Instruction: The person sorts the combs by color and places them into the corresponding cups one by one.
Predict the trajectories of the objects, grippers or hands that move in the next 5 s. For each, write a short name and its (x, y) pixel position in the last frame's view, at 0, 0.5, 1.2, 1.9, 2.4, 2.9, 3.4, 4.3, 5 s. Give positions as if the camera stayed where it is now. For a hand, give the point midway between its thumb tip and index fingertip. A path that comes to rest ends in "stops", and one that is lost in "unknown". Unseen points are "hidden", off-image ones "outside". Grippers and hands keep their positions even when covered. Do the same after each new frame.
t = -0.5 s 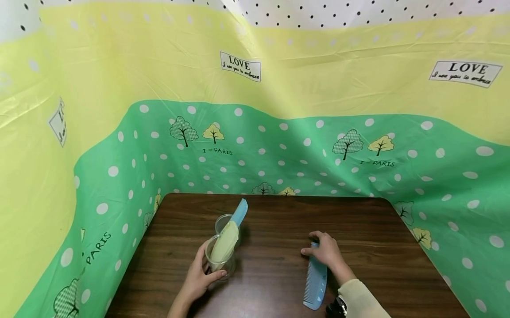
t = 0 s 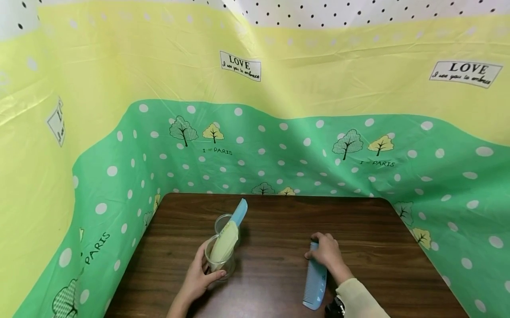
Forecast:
light blue comb: (316, 276) (317, 276) (317, 276) (316, 272) (306, 260) (294, 241) (287, 231) (271, 214) (269, 218)
right hand: (318, 247) (320, 246) (321, 247) (322, 239) (321, 226) (320, 214) (317, 209) (303, 198) (299, 195)

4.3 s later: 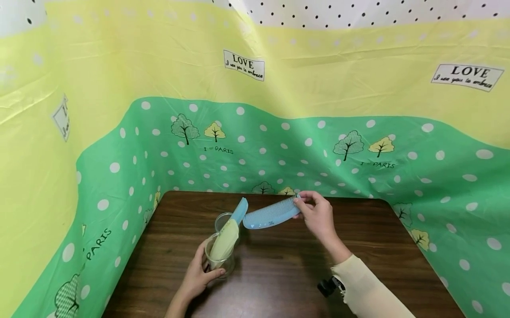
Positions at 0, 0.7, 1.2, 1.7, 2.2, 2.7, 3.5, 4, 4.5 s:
light blue comb: (273, 214) (270, 217) (261, 212) (252, 209) (245, 211) (240, 213) stops
right hand: (304, 198) (300, 194) (290, 192) (275, 190) (264, 191) (256, 195) (250, 200) (248, 201) (256, 209)

